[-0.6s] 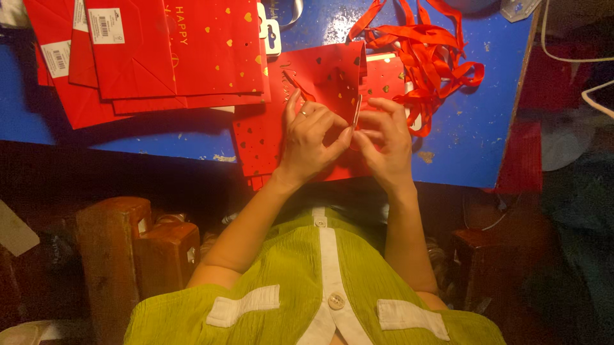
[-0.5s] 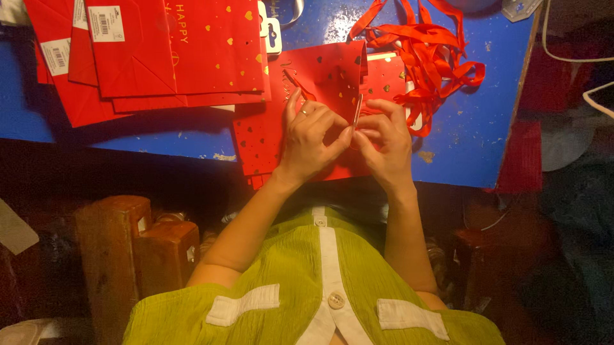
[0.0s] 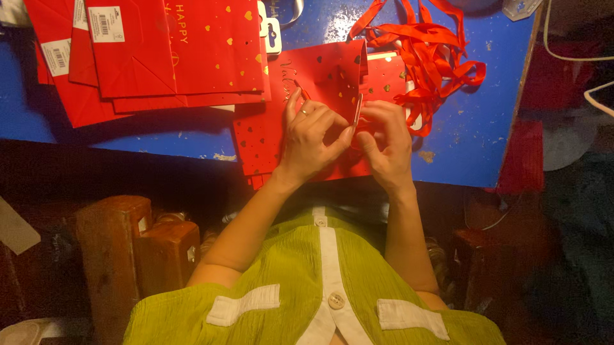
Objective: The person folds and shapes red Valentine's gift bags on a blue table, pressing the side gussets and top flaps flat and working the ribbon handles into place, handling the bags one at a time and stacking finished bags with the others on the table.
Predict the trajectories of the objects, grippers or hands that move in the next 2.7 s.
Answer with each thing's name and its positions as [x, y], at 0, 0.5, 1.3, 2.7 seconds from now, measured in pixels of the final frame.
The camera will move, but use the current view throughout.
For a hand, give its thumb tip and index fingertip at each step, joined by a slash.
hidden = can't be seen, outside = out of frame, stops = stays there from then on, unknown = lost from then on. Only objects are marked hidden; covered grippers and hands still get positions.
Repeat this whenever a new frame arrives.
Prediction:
red ribbon handle: [305, 95] [362, 141] hidden hidden
right hand: [358, 132]/[365, 113] [370, 120]/[371, 117] [357, 132]/[361, 119] [359, 132]/[365, 122]

